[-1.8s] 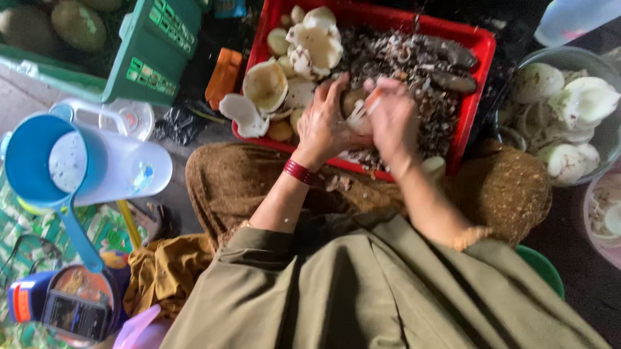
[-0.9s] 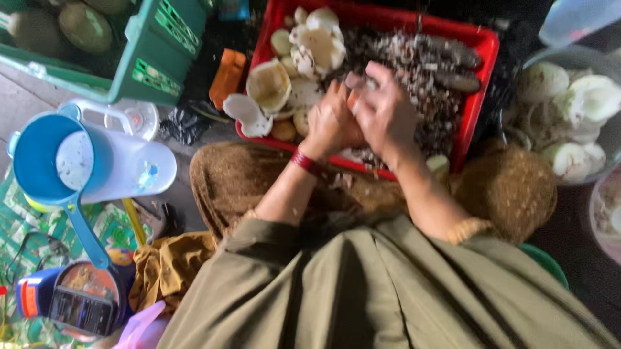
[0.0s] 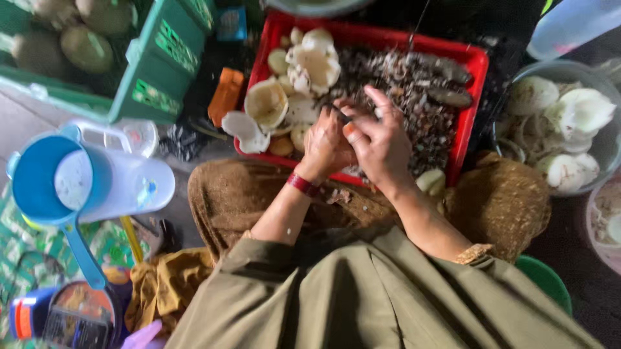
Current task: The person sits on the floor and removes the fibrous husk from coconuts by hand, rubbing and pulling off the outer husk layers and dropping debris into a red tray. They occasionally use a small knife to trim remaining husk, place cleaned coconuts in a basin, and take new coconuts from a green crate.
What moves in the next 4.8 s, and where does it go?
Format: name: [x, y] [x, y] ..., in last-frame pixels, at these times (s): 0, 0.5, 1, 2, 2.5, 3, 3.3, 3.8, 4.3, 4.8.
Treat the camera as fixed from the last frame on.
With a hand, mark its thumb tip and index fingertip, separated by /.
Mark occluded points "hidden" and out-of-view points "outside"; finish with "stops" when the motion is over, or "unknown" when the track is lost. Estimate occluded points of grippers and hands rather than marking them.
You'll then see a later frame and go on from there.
round coconut peeled to white flesh: [349, 134] [351, 123] [351, 124] [362, 129] [356, 123] [345, 123] [358, 124] [352, 124] [345, 128] [354, 122]
small metal peeling knife: [341, 115] [356, 94] hidden hidden [369, 88] [327, 110] [370, 91] [364, 86] hidden hidden
left hand: [367, 146]/[350, 98] [368, 146]/[354, 99] [367, 146]/[349, 95] [365, 152]/[356, 93] [365, 156]/[347, 100] [367, 140]/[341, 87] [368, 154]/[352, 95] [366, 157]/[348, 101] [368, 147]/[353, 98] [367, 143]/[350, 96]
right hand: [359, 113]/[362, 102] [360, 110]/[362, 102] [370, 105]/[371, 95] [370, 102]/[360, 101] [368, 99]/[368, 91] [358, 103]/[365, 94] [368, 102]/[360, 102] [366, 103]/[360, 99] [357, 107]/[360, 104] [374, 104]/[370, 102]

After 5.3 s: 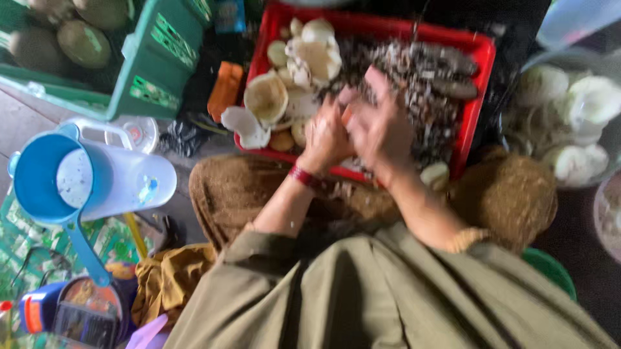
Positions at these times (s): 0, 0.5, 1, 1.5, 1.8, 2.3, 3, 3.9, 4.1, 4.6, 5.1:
round coconut peeled to white flesh: [349, 124] [354, 119] [358, 115] [361, 120] [361, 116] [353, 119] [359, 123] [361, 114] [360, 110] [362, 117] [347, 113]
small metal peeling knife: hidden [351, 99] [358, 69] [376, 86] [386, 83] [352, 96] [370, 82] hidden hidden hidden [392, 71]
left hand: [368, 141]/[359, 90] [371, 144]/[355, 85] [372, 141]/[355, 88] [369, 148]/[365, 88] [377, 143]/[353, 82] [370, 139]/[354, 90] [367, 146]/[361, 95] [374, 134]/[357, 85] [373, 133]/[353, 90] [365, 143]/[363, 87] [359, 146]/[331, 87]
right hand: [364, 100]/[362, 96] [373, 101]/[371, 95] [366, 95]/[361, 90] [381, 91]/[372, 90] [386, 96]/[376, 93] [366, 103]/[366, 91] [371, 94]/[362, 99] [370, 98]/[370, 90] [364, 97]/[364, 88] [377, 90]/[375, 82] [393, 91]/[381, 77]

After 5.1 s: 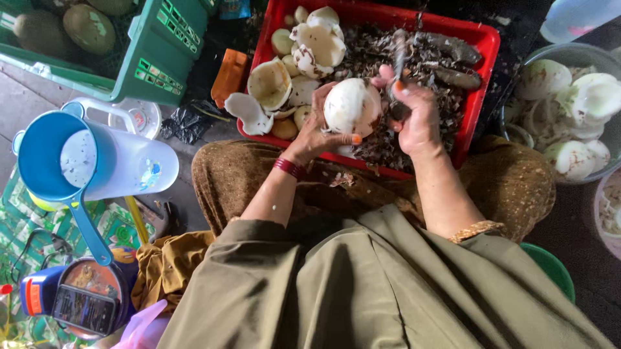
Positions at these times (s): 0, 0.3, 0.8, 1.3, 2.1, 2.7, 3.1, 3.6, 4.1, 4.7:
round coconut peeled to white flesh: [351, 108] [355, 111] [362, 105] [361, 104] [358, 111] [356, 105] [357, 105] [355, 111] [357, 106] [364, 108]
small metal peeling knife: [398, 66] [386, 73] [387, 68] [389, 63] [382, 67] [377, 68] [373, 68] [370, 68] [371, 67] hidden
left hand: [363, 141]/[336, 81] [366, 144]/[337, 77] [374, 128]/[358, 74] [374, 127]/[359, 76] [361, 135]/[364, 84] [369, 131]/[357, 80] [373, 136]/[362, 79] [363, 131]/[350, 81] [372, 134]/[355, 82] [370, 127]/[358, 80]
right hand: [398, 85]/[386, 71] [391, 91]/[383, 83] [366, 101]/[368, 91] [381, 93]/[377, 77] [390, 85]/[383, 75] [369, 90]/[365, 82] [366, 85]/[359, 81] [379, 84]/[363, 87] [373, 88]/[367, 83] [369, 91]/[366, 87]

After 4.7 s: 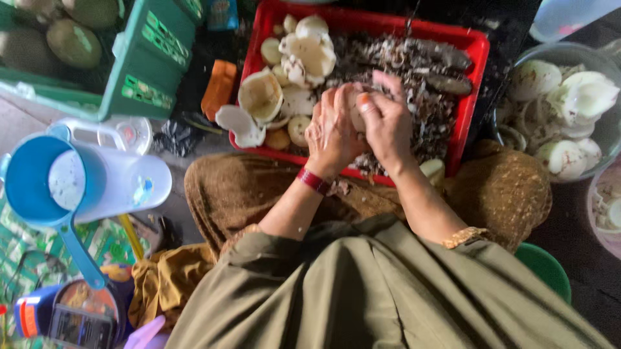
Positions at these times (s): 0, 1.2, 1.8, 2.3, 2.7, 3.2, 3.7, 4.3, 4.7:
round coconut peeled to white flesh: [357, 112] [350, 107] [350, 120] [350, 115] [346, 118] [356, 82] outside outside outside
small metal peeling knife: hidden hidden [378, 77] [370, 81] hidden hidden hidden [380, 89] [380, 89]
left hand: [364, 131]/[349, 85] [364, 134]/[337, 84] [354, 147]/[358, 98] [367, 141]/[342, 87] [326, 103]/[320, 81] [344, 75]/[331, 67] outside outside outside
right hand: [361, 95]/[358, 91] [366, 100]/[364, 91] [372, 95]/[362, 94] [375, 93]/[376, 92] [390, 100]/[386, 80] [352, 97]/[382, 30] outside outside outside

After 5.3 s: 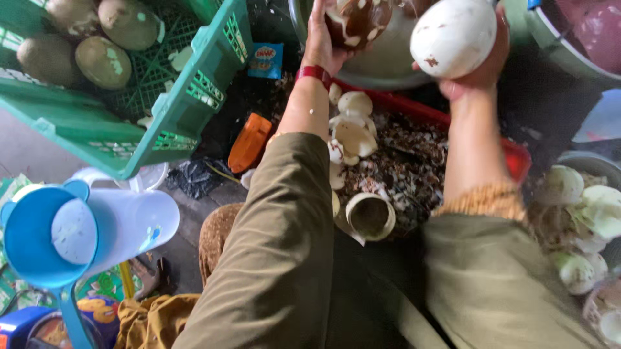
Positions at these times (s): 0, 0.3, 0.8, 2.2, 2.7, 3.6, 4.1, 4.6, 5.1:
round coconut peeled to white flesh: [453, 36] [424, 178] [380, 232] [385, 269] stops
broken brown-skinned coconut: [357, 19] [369, 24] [388, 5] [413, 133] [407, 147] [450, 168] [480, 164] [377, 191] [375, 194]
left hand: outside [331, 1]/[352, 2] outside [408, 177]/[380, 103] [398, 202]/[376, 114] [424, 216]/[428, 149] [427, 193]/[457, 153] [358, 219]/[380, 191] [380, 235]/[377, 189]
right hand: [501, 27]/[447, 16] [435, 162]/[439, 124] [396, 182]/[397, 176] [432, 147]/[441, 100] [418, 166]/[455, 123] [468, 181]/[511, 141] [495, 165]/[536, 128] [404, 175]/[416, 165] [403, 182]/[407, 155]

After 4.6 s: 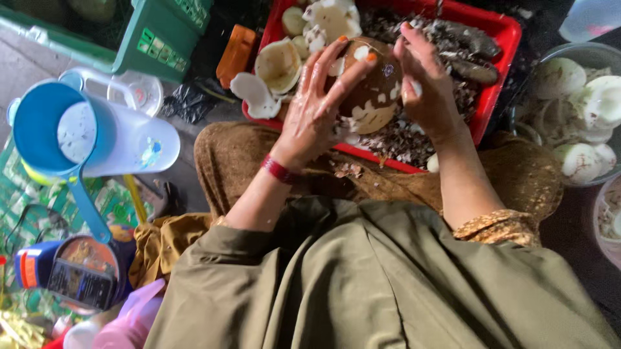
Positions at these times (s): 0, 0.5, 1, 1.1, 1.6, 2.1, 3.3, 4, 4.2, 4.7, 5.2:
broken brown-skinned coconut: [367, 78] [368, 95] [367, 89] [366, 80] [375, 97] [377, 95] [377, 95] [377, 100] [377, 102] [374, 96] [370, 92]
small metal peeling knife: hidden hidden hidden hidden hidden hidden hidden hidden hidden [444, 63] [394, 60]
large white coconut flesh piece: hidden [391, 73] [452, 46] [466, 44] [464, 55] [418, 46] stops
small white coconut flesh piece: hidden [425, 90] [425, 90] [425, 90] [425, 90] [425, 90] [425, 90] [383, 62] hidden hidden hidden
left hand: [352, 116]/[367, 62] [375, 131]/[366, 74] [369, 100]/[356, 59] [369, 93]/[355, 51] [386, 122]/[371, 77] [390, 178]/[394, 123] [378, 243]/[392, 141] [381, 140]/[383, 73] [384, 139]/[385, 69] [382, 142]/[356, 58] [388, 123]/[357, 55]
right hand: [396, 73]/[405, 47] [399, 92]/[400, 61] [469, 57]/[468, 34] [479, 56]/[479, 34] [483, 61]/[479, 46] [482, 82]/[483, 63] [464, 81]/[462, 64] [453, 73]/[448, 60] [429, 116]/[422, 92] [432, 85]/[426, 85] [404, 78]/[412, 74]

